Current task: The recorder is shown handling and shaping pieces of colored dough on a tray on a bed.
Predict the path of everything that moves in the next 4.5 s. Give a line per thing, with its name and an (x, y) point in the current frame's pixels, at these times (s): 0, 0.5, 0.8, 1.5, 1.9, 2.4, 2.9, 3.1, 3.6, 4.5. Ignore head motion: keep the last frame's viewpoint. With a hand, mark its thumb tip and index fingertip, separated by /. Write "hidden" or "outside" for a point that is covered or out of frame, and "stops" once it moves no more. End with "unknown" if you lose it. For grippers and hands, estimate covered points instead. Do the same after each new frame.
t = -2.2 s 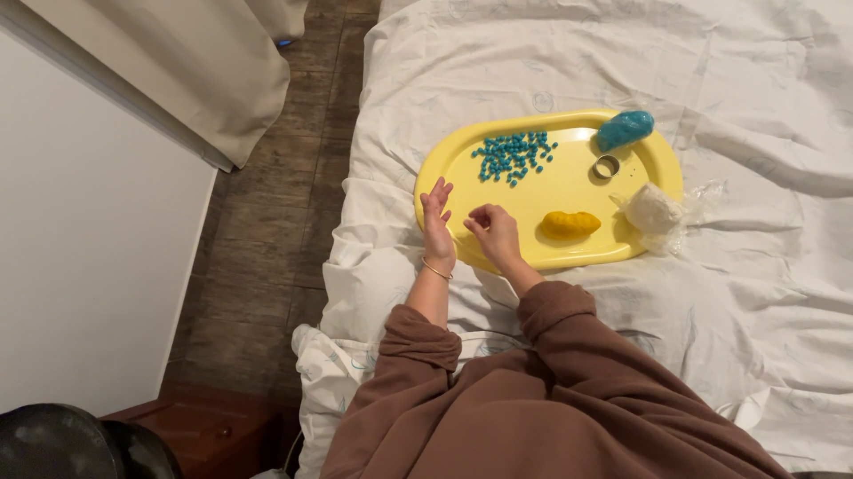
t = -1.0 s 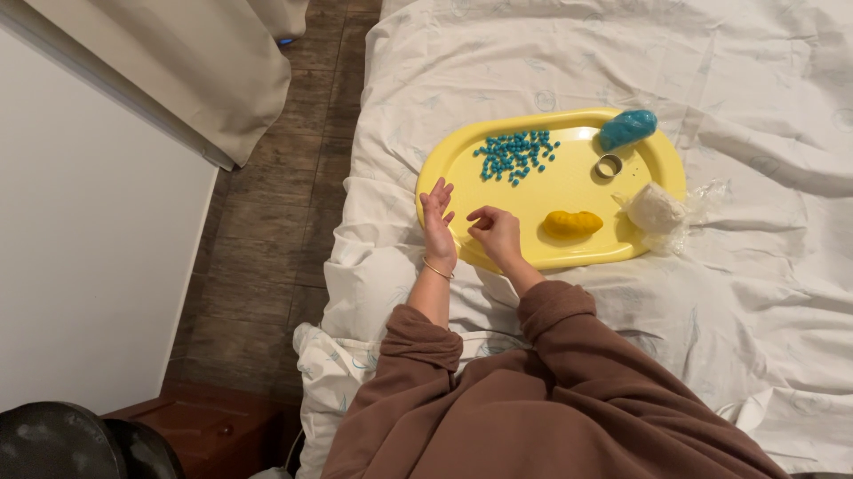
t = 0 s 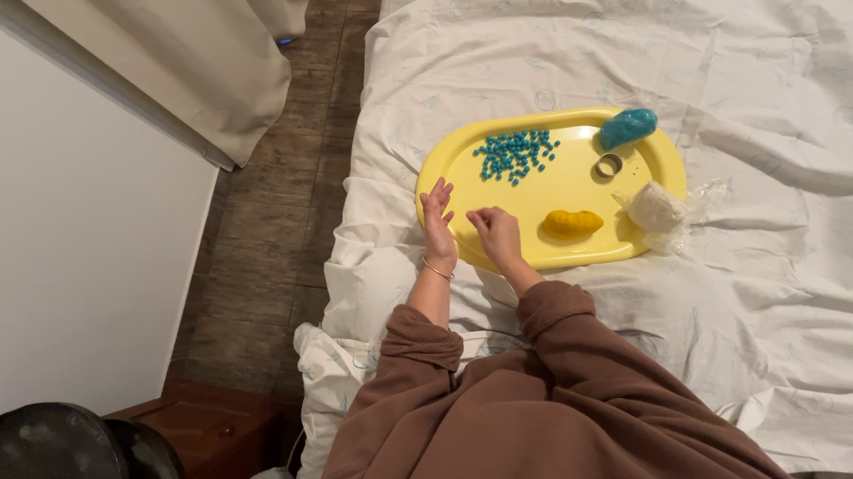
left hand: (421, 195)/(442, 177) (422, 195)/(441, 177) (423, 195)/(442, 176) (423, 195)/(443, 177) (433, 197)/(446, 176) (460, 188)/(463, 175) (458, 182)/(470, 176) (429, 175)/(468, 155) (446, 184)/(440, 162) (457, 203)/(468, 183)
right hand: (468, 213)/(475, 216) (465, 222)/(478, 225) (468, 222)/(471, 222) (464, 228)/(477, 229) (467, 223)/(472, 223) (478, 206)/(469, 176) (462, 231)/(458, 195) (457, 243)/(459, 195) (472, 249)/(474, 198) (506, 232)/(462, 209)

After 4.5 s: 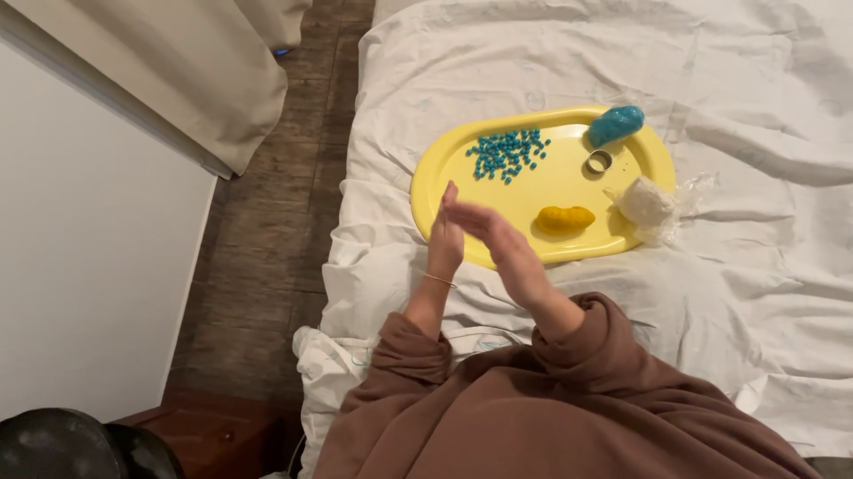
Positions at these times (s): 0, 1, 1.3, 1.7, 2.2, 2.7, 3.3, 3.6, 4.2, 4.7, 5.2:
left hand: (451, 202)/(461, 182) (386, 194)/(428, 157) (464, 192)/(466, 166) (457, 186)/(453, 169) (571, 234)/(564, 206) (568, 248)/(578, 214) (536, 185)/(539, 177) (519, 169)/(541, 149) (518, 213)/(572, 176) (484, 220)/(544, 179) (503, 251)/(560, 190)
right hand: (499, 225)/(456, 205) (578, 167)/(480, 175) (487, 235)/(468, 210) (542, 212)/(550, 217) (589, 207)/(593, 208) (590, 207)/(594, 204) (558, 213)/(556, 205) (545, 239)/(539, 225) (561, 267)/(582, 185) (534, 342)/(564, 236) (542, 303)/(568, 196)

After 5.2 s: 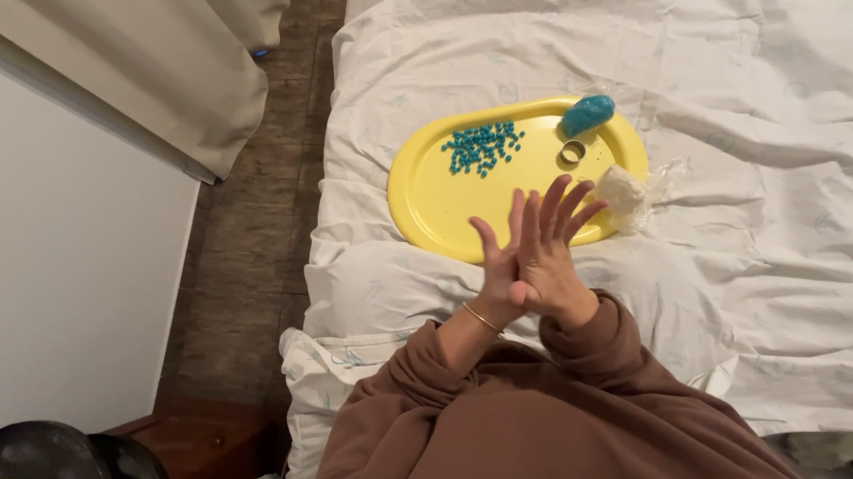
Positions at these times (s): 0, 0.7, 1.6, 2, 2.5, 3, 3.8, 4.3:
small yellow dough ball: hidden (500, 230) (449, 179) (427, 156) stops
left hand: (470, 252)/(526, 187) (429, 184)/(505, 146) (403, 128)/(420, 139) (484, 161)/(479, 156) (553, 250)/(558, 208) (480, 170)/(513, 159) (442, 185)/(492, 144) (456, 189)/(525, 153)
right hand: (513, 301)/(535, 194) (532, 213)/(548, 176) (569, 194)/(573, 180) (566, 192)/(568, 187) (570, 191)/(570, 183) (530, 216)/(521, 202) (525, 266)/(515, 229) (545, 223)/(543, 206)

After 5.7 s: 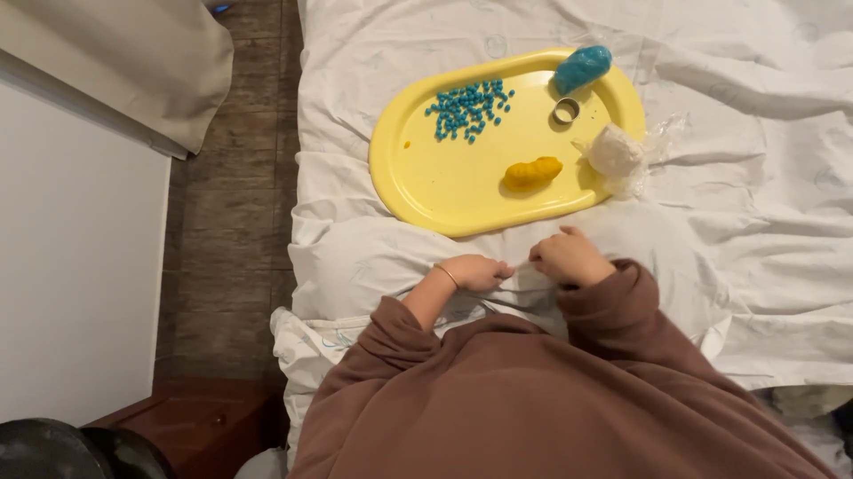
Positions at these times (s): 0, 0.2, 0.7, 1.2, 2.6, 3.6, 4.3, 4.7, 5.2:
left hand: (500, 282)/(507, 282) (478, 249)/(491, 241) (472, 228)/(476, 224) (469, 207)/(470, 206) (410, 121)/(411, 122) (547, 200)/(543, 167) (475, 114)/(503, 84) (469, 158)/(519, 112) (427, 171)/(478, 125)
right hand: (540, 267)/(534, 260) (541, 240)/(528, 231) (496, 231)/(490, 224) (498, 233)/(500, 229) (560, 164)/(561, 138) (551, 152)/(552, 148) (514, 216)/(501, 185) (495, 199)/(507, 100) (486, 302)/(485, 187)

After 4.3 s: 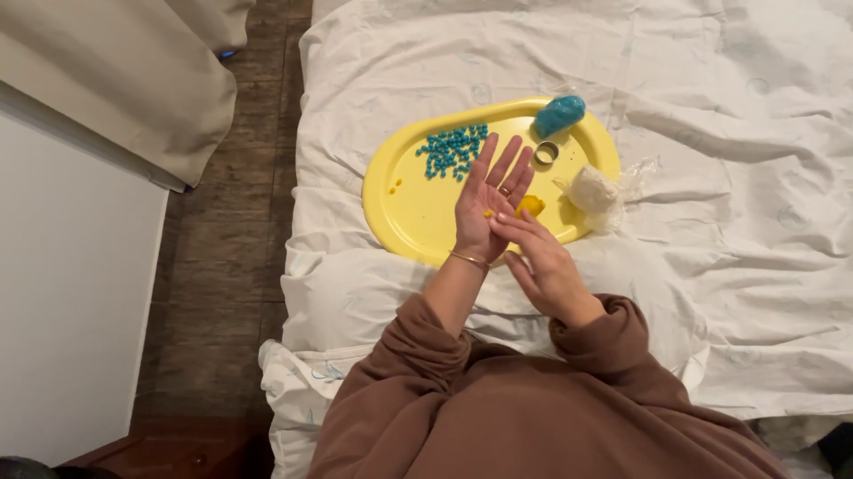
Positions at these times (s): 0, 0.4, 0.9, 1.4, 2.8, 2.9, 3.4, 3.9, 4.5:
small yellow dough ball: (488, 213) hidden hidden hidden hidden hidden (396, 171) stops
left hand: (471, 160)/(495, 133) (466, 200)/(511, 159) (426, 212)/(473, 170) (450, 258)/(491, 188) (422, 157)/(402, 150) (430, 162)/(407, 155) (510, 213)/(505, 184) (485, 183)/(492, 173) (459, 209)/(480, 188)
right hand: (507, 255)/(495, 226) (492, 240)/(501, 150) (483, 339)/(481, 228) (485, 283)/(491, 186) (541, 195)/(543, 186) (538, 196)/(538, 188) (537, 196)/(538, 191) (518, 199)/(514, 188) (491, 265)/(488, 255)

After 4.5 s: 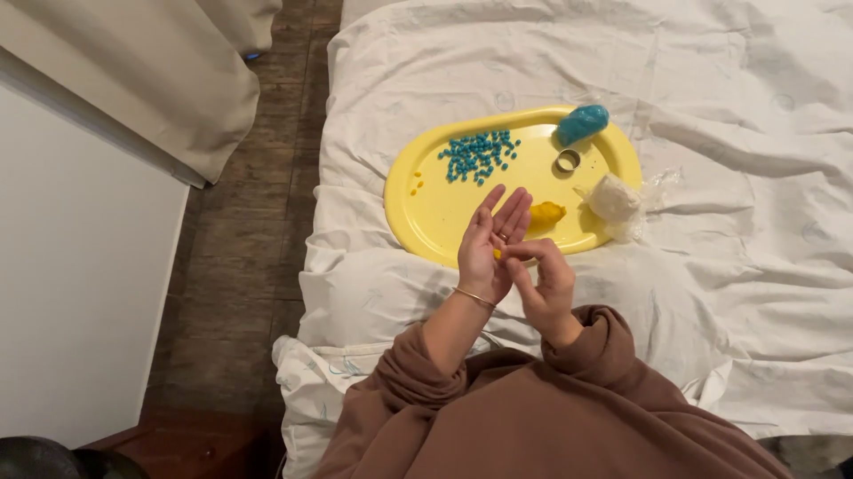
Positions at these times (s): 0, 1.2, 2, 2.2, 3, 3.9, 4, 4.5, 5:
small yellow dough ball: (497, 254) hidden hidden hidden hidden (409, 172) stops
left hand: (480, 205)/(502, 185) (496, 282)/(531, 201) (458, 258)/(513, 186) (467, 258)/(508, 188) (393, 138)/(412, 151) (553, 240)/(549, 199) (549, 243)/(547, 201) (480, 168)/(524, 160) (510, 194)/(519, 175)
right hand: (512, 262)/(509, 252) (509, 329)/(516, 233) (507, 297)/(520, 208) (486, 292)/(496, 215) (560, 193)/(574, 181) (555, 201)/(560, 196) (555, 198)/(557, 194) (554, 195)/(533, 180) (539, 211)/(539, 196)

